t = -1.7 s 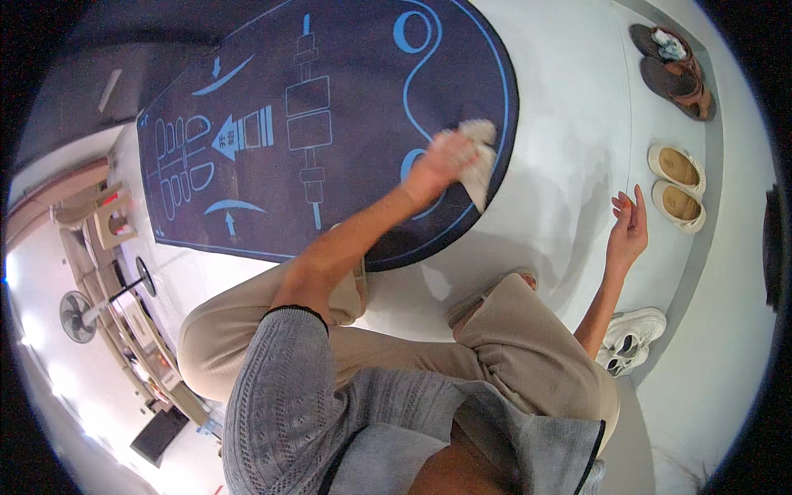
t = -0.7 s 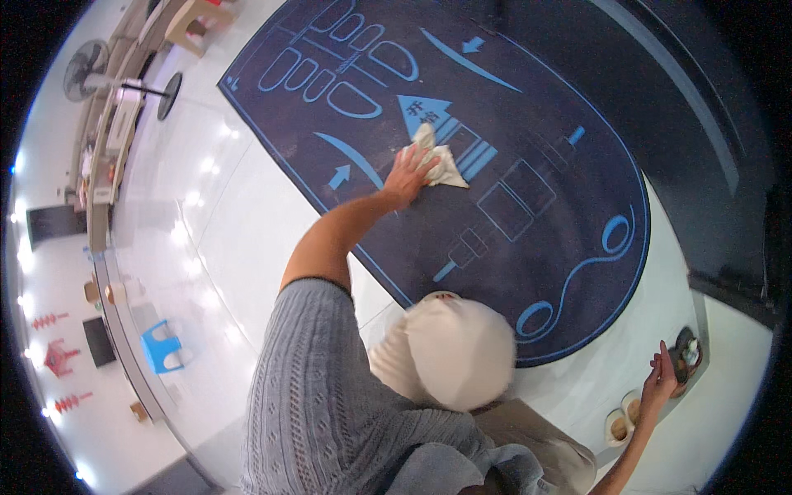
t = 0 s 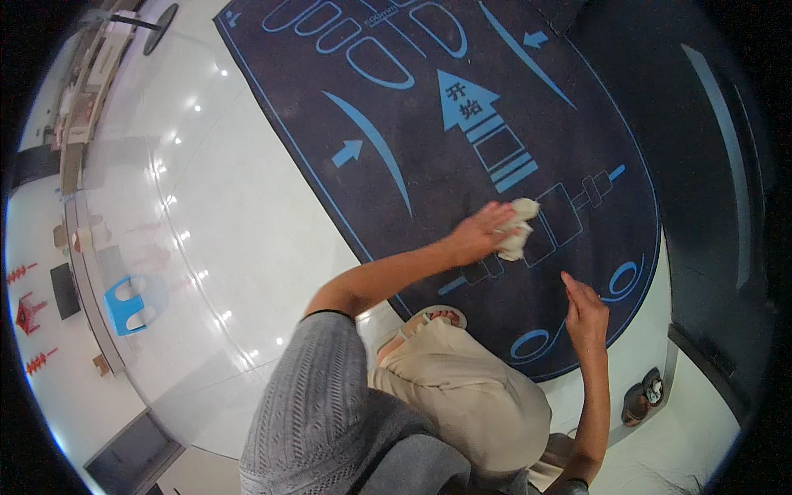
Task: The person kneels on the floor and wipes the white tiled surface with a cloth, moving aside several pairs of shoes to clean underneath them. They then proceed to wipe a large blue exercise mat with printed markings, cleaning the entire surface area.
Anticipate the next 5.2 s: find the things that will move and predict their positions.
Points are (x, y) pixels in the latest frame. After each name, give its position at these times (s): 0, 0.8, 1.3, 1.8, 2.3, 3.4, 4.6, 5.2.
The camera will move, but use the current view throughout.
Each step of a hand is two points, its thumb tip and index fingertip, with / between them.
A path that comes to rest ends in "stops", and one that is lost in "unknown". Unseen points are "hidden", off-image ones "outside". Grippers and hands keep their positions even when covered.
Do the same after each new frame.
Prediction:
cream cleaning cloth: (516, 228) (453, 236) (580, 179) (521, 38) (577, 204) (519, 52) (461, 41) (430, 29)
left hand: (501, 237)/(518, 220) (436, 237)/(456, 222) (559, 207)/(579, 187) (523, 53)/(520, 34) (557, 200)/(576, 198) (520, 73)/(523, 55) (457, 60)/(458, 35) (440, 43)/(423, 23)
right hand: (577, 295)/(571, 273) (599, 267)/(603, 248) (598, 290)/(612, 290) (596, 264)/(616, 268) (595, 270)/(615, 275) (592, 265)/(614, 270) (577, 120)/(583, 95) (576, 122)/(581, 99)

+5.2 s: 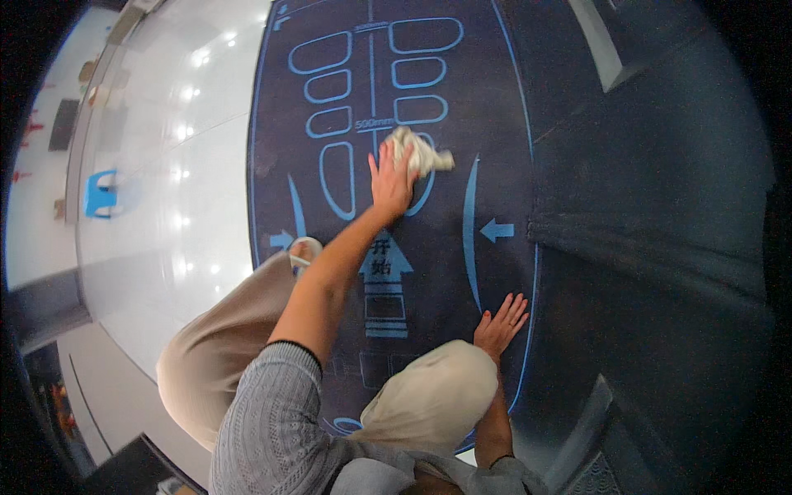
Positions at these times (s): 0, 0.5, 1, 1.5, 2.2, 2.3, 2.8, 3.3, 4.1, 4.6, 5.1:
cream cleaning cloth: (418, 153) (487, 236) (487, 118) (465, 51) (528, 156) (534, 129) (556, 115) (555, 217) (540, 213) (507, 155) (422, 158)
left hand: (419, 172)/(415, 145) (459, 237)/(488, 233) (471, 134)/(485, 124) (465, 66)/(466, 45) (518, 168)/(530, 149) (535, 130)/(536, 117) (556, 126)/(553, 100) (550, 216)/(550, 188) (541, 220)/(540, 188) (487, 170)/(511, 161) (393, 160)/(421, 159)
right hand: (489, 309)/(512, 294) (487, 317)/(511, 299) (489, 326)/(499, 313) (469, 243)/(490, 223) unknown

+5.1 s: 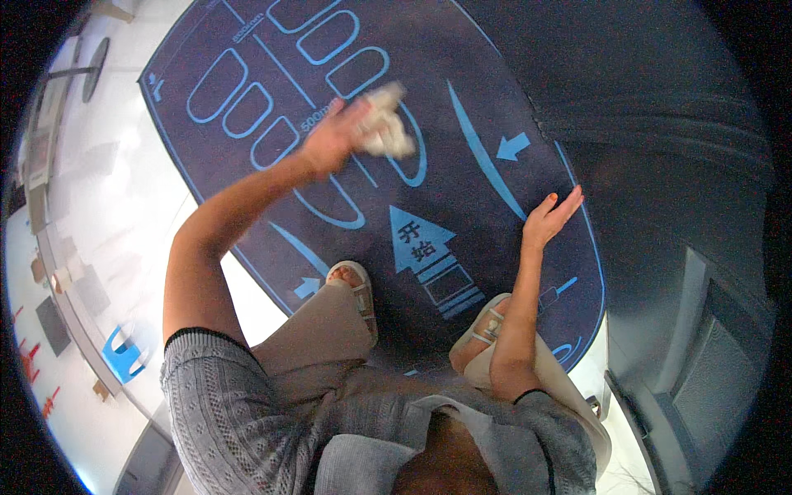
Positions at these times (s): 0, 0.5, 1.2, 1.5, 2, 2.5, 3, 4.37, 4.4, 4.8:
cream cleaning cloth: (385, 121) (380, 200) (258, 139) (311, 139) (285, 234) (285, 182) (375, 189) (289, 56) (305, 55) (258, 127)
left hand: (358, 141)/(385, 122) (356, 209)/(385, 193) (276, 147)/(249, 137) (308, 161)/(299, 137) (301, 259)/(285, 236) (297, 197)/(276, 175) (365, 207)/(362, 188) (290, 78)/(284, 55) (309, 81)/(308, 56) (256, 149)/(246, 122)
right hand: (552, 192)/(577, 185) (484, 158)/(507, 139) (465, 144)/(479, 122) (465, 144)/(480, 122) (462, 145)/(478, 123) (461, 143)/(476, 119) (462, 143)/(478, 122) (380, 63)/(361, 31) (372, 54)/(347, 24) (428, 47)/(400, 19)

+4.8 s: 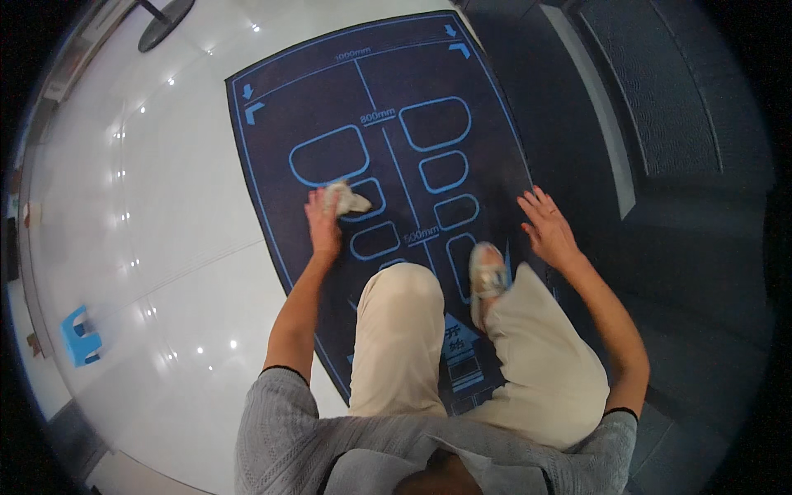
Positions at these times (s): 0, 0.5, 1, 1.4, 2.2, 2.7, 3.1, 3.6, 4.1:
cream cleaning cloth: (344, 199) (299, 164) (246, 113) (267, 99) (318, 111) (419, 52) (439, 30) (446, 35) (513, 169)
left hand: (332, 216)/(337, 191) (299, 186)/(289, 161) (265, 114)/(247, 108) (274, 113)/(257, 102) (322, 129)/(310, 107) (406, 70)/(417, 50) (435, 43)/(441, 26) (438, 44)/(448, 31) (494, 183)/(512, 171)
right hand: (525, 223)/(519, 196) (459, 83)/(467, 67) (440, 85)/(446, 68) (444, 88)/(450, 68) (443, 87)/(449, 69) (440, 89)/(449, 71) (441, 95)/(455, 74) (486, 205)/(495, 189) (466, 250)/(481, 245)

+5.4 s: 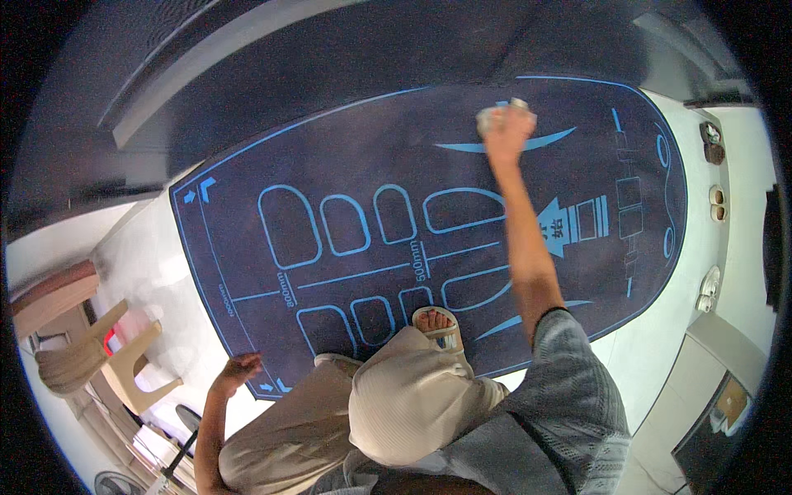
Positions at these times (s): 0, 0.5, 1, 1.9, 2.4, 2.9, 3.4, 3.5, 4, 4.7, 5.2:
cream cleaning cloth: (500, 119) (444, 116) (521, 79) (555, 251) (521, 194) (642, 302) (538, 246) (512, 283) (463, 248) (319, 142) (226, 217)
left hand: (255, 360)/(259, 355) (240, 341)/(244, 327) (232, 338)/(235, 331) (234, 321)/(239, 313) (237, 310)/(237, 306) (179, 260)/(182, 256) (198, 159)/(200, 161) (229, 116)/(233, 107) (257, 236)/(260, 224) (258, 283)/(262, 275) (211, 212)/(218, 208)
right hand: (490, 117)/(497, 107) (463, 123)/(458, 108) (509, 91)/(520, 72) (555, 270)/(562, 254) (527, 227)/(533, 205) (633, 299)/(645, 300) (526, 259)/(531, 242) (516, 304)/(517, 288) (466, 269)/(463, 250) (336, 148)/(316, 138) (220, 240)/(217, 202)

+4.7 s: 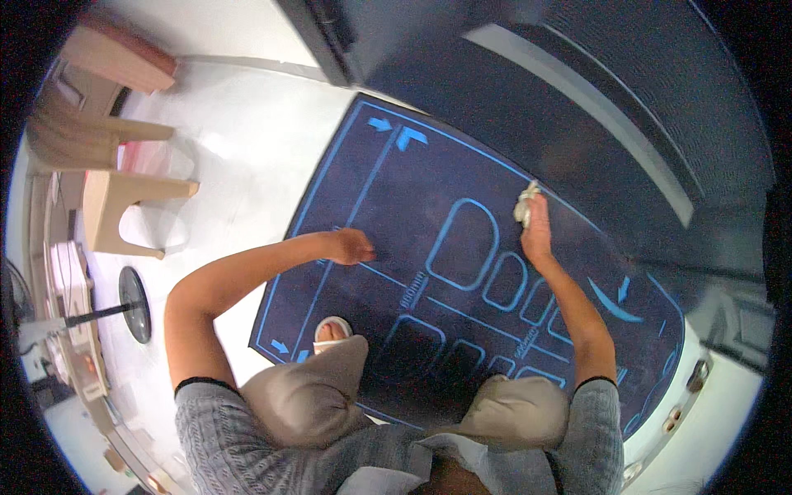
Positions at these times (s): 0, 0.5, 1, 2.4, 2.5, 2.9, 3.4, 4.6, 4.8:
cream cleaning cloth: (527, 203) (398, 178) (360, 92) (311, 54) (305, 37) (357, 108) (429, 127) (393, 215) (439, 209)
left hand: (373, 259)/(373, 252) (389, 160)/(389, 160) (364, 88)/(363, 85) (313, 55)/(305, 47) (308, 45)/(298, 33) (359, 120)/(348, 102) (429, 143)/(434, 130) (393, 231)/(394, 200) (354, 224)/(354, 208)
right hand: (533, 218)/(531, 199) (387, 195)/(415, 162) (468, 208)/(479, 190) (468, 205)/(481, 189) (469, 205)/(481, 189) (469, 206)/(479, 189) (461, 207)/(472, 189) (382, 244)/(390, 214) (454, 225)/(456, 208)

